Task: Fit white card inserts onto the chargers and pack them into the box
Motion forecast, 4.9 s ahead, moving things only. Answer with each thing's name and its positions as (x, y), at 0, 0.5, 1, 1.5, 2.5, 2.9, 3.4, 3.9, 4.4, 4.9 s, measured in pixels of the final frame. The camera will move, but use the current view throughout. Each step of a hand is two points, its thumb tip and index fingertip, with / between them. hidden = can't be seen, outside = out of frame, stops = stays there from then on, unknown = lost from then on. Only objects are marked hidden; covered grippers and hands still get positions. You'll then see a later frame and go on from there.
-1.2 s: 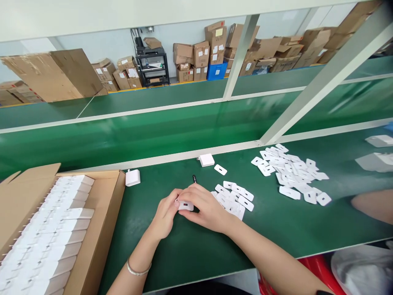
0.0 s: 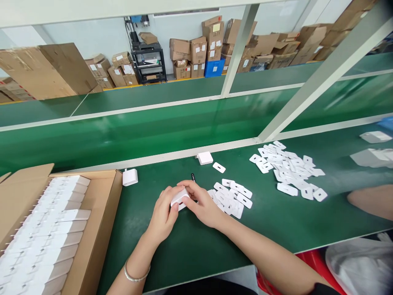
white charger: (179, 197) (182, 191) (169, 185) stops
white charger: (205, 158) (205, 158) (202, 162) (179, 195) (182, 200) (181, 201) (178, 198) (178, 201) (181, 200) (178, 192)
white slotted insert: hidden hidden hidden hidden (183, 200) (181, 204) (181, 209) hidden hidden hidden
left hand: (177, 202)/(184, 189) (181, 197)/(181, 184) (169, 190)/(167, 180) (181, 199)/(181, 187) (176, 201)/(185, 194) (175, 205)/(183, 194) (176, 205)/(182, 191) (179, 208)/(183, 196) (175, 206)/(183, 195) (179, 199)/(179, 187)
right hand: (181, 198)/(177, 189) (196, 177)/(193, 168) (204, 169)/(207, 158) (180, 214)/(182, 189) (185, 203)/(177, 195) (185, 195)/(179, 190) (180, 206)/(177, 189) (181, 208)/(176, 193) (179, 206)/(178, 193) (183, 202)/(177, 180)

